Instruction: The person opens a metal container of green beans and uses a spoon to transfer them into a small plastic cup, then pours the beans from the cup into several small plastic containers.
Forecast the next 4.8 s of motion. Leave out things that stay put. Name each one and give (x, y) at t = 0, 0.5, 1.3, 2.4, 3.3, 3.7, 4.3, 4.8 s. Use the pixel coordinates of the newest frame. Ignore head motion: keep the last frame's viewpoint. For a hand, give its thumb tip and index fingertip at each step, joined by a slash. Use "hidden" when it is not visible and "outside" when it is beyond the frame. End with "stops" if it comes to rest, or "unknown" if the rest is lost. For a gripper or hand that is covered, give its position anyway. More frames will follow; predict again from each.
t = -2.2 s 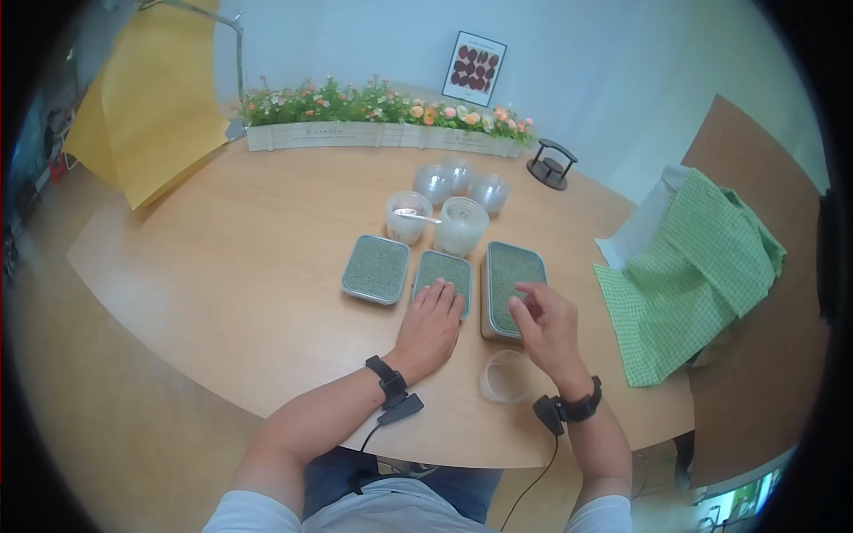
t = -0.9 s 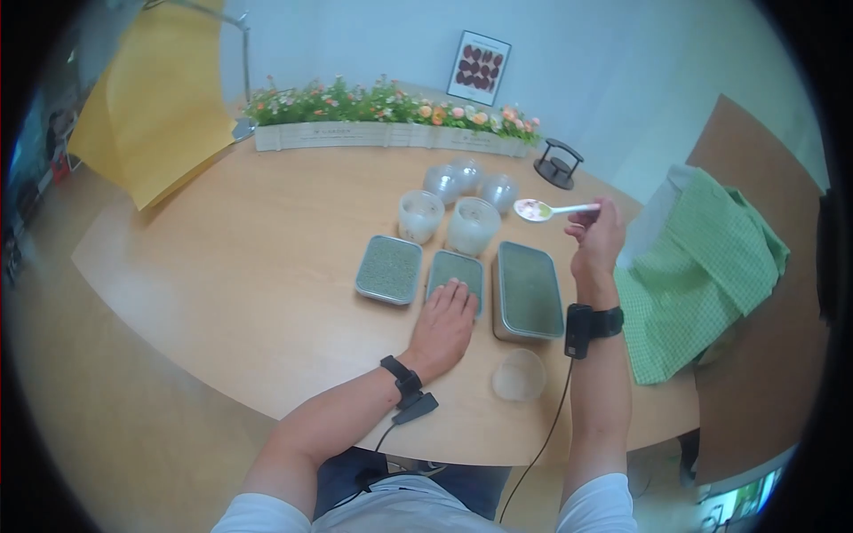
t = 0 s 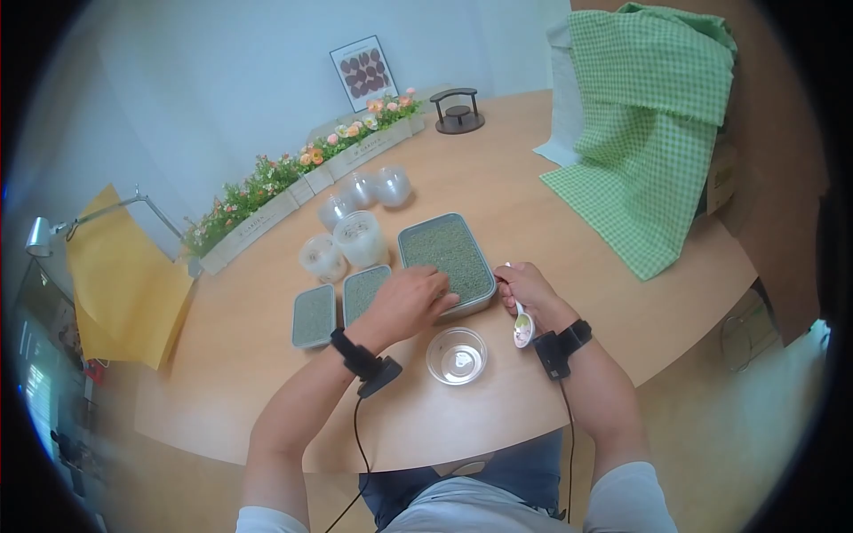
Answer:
white plastic spoon: (520, 312) (519, 313) (516, 314) (514, 318) (512, 324) (501, 329) (521, 313) (514, 331)
large translucent lid: (445, 260) (447, 256) (447, 258) (446, 254) (438, 259) (435, 265) (393, 253) (401, 259)
left hand: (451, 297)/(437, 290) (476, 302)/(466, 299) (478, 302)/(465, 301) (491, 297)/(481, 294) (466, 312)/(453, 282) (434, 312)/(425, 284) (407, 305)/(399, 283) (412, 310)/(398, 287)
right hand: (494, 270)/(499, 281) (495, 270)/(500, 282) (495, 271)/(500, 284) (495, 273)/(495, 286) (476, 264)/(477, 282) (466, 272)/(468, 289) (497, 266)/(496, 280) (476, 293)/(489, 299)

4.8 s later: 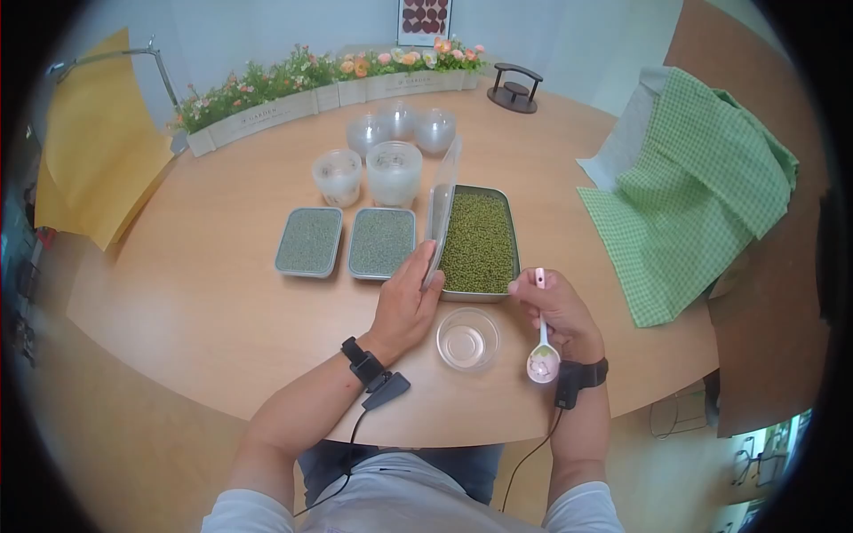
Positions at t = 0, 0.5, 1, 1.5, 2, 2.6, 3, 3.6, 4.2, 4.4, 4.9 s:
white plastic spoon: (542, 336) (533, 355) (538, 352) (551, 270) (530, 237) (517, 259) (516, 255) (524, 262) (501, 303) (502, 298) (523, 248)
right hand: (514, 282)/(524, 293) (492, 327)/(509, 327) (502, 320)/(515, 327) (616, 240)/(581, 247) (563, 243)/(546, 243) (547, 250)/(533, 257) (560, 248)/(545, 255) (569, 246)/(555, 254) (537, 272)/(528, 286) (540, 272)/(528, 282) (559, 249)/(542, 249)

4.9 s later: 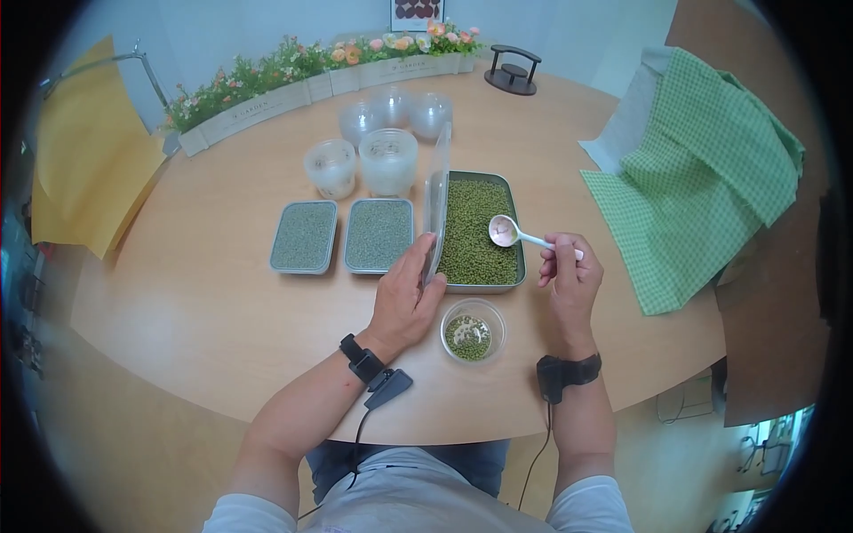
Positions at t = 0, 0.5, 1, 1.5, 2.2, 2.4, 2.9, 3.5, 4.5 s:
white plastic spoon: (526, 237) (508, 252) (517, 249) (508, 291) (530, 239) (528, 243) (512, 251) (522, 268) (514, 242)
right hand: (564, 237)/(547, 238) (554, 239)/(538, 247) (565, 237)/(550, 242) (551, 254)/(539, 269) (568, 236)/(552, 237) (560, 240)/(546, 243) (558, 239)/(542, 246) (570, 236)/(558, 248) (548, 246)/(534, 238)

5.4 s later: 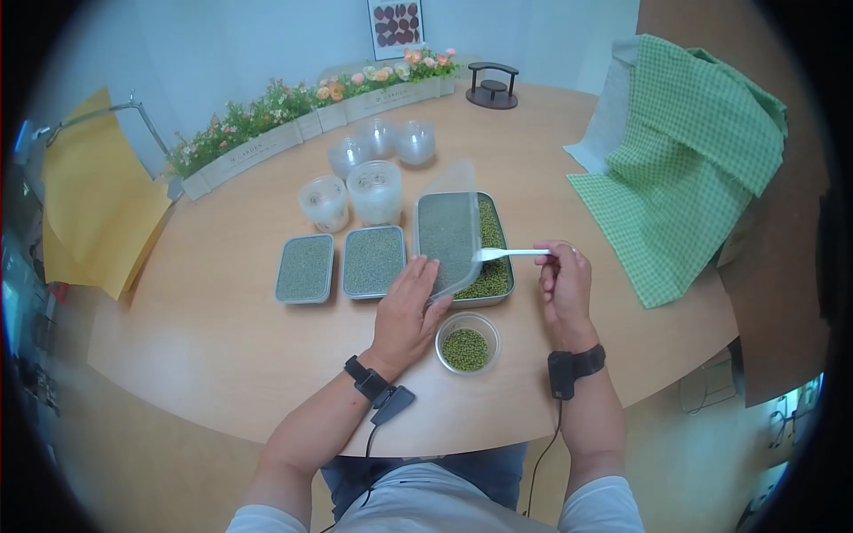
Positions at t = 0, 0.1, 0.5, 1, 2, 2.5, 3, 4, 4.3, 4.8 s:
white plastic spoon: (510, 252) (518, 255) (553, 276) (550, 306) (543, 314) (537, 316) (535, 318) (537, 316) (538, 316) (550, 311)
large translucent lid: (449, 235) (458, 243) (464, 245) (464, 244) (465, 243) (465, 243) (466, 244) (464, 245) (463, 243) (476, 238)
left hand: (445, 298)/(433, 260) (451, 301)/(440, 264) (460, 305)/(450, 269) (463, 305)/(456, 266) (465, 304)/(461, 268) (449, 302)/(457, 262) (485, 190)/(478, 186) (481, 206)/(477, 190) (448, 274)/(444, 245) (458, 266)/(456, 238)
right hand: (554, 244)/(539, 245) (566, 242)/(550, 246) (588, 239)/(580, 259) (544, 246)/(545, 268) (511, 266)/(526, 283) (512, 266)/(524, 282) (511, 266)/(522, 282) (511, 265)/(521, 282) (510, 267)/(521, 281) (523, 261)/(530, 275)

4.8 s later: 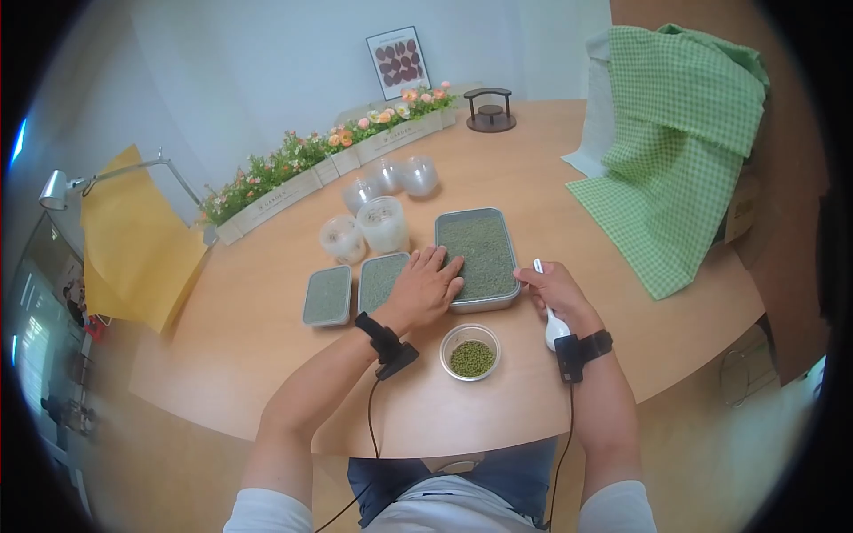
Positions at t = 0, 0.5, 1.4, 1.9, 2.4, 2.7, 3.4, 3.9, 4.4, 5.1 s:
white plastic spoon: (549, 313) (549, 290) (522, 306) (458, 218) (416, 252) (403, 262) (402, 278) (406, 276) (414, 259) (485, 323)
small clear plastic cup: (471, 352) (474, 353) (402, 349) stops
small translucent lid: (381, 281) (381, 281) (377, 283) (362, 274) (342, 262) stops
left hand: (457, 280)/(454, 256) (487, 382)/(472, 321) (405, 311)/(394, 293) (387, 298)/(377, 278) (356, 296)/(349, 278) stops
right hand: (518, 269)/(526, 282) (572, 236)/(559, 253) (533, 241)/(525, 271) (502, 175)/(486, 195) (435, 229)/(431, 235) (420, 251)/(418, 255) (416, 269)/(412, 274) (433, 255)/(428, 262) (447, 237)/(440, 242) (520, 304)/(510, 307)

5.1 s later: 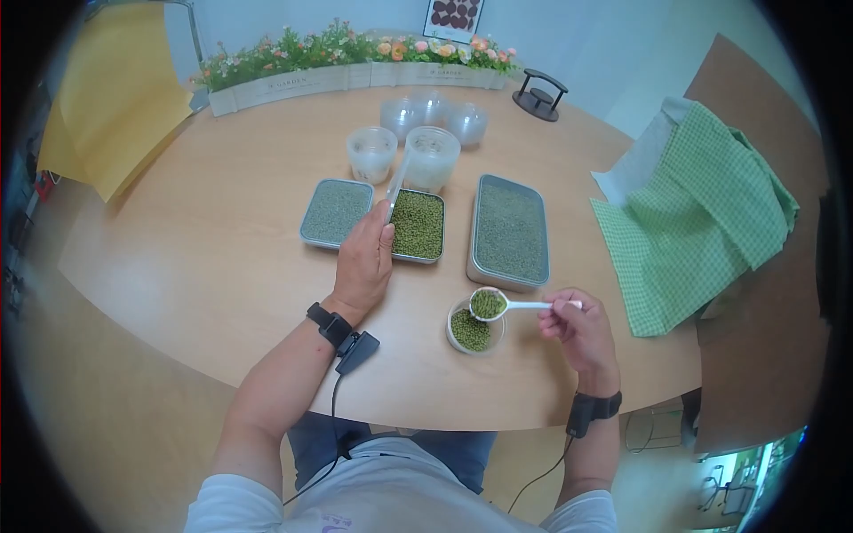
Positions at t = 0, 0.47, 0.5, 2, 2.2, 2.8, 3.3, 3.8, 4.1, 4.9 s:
white plastic spoon: (517, 305) (482, 319) (478, 317) (443, 230) (445, 231) (452, 223) (480, 226) (482, 276) (490, 259) (430, 231)
right hand: (559, 300)/(547, 298) (515, 332)/(504, 322) (512, 330)/(500, 320) (463, 233)/(456, 230) (469, 228)/(458, 230) (493, 217)/(482, 220) (531, 207)/(517, 210) (519, 251)/(507, 254) (533, 254)/(519, 250) (464, 241)/(448, 235)

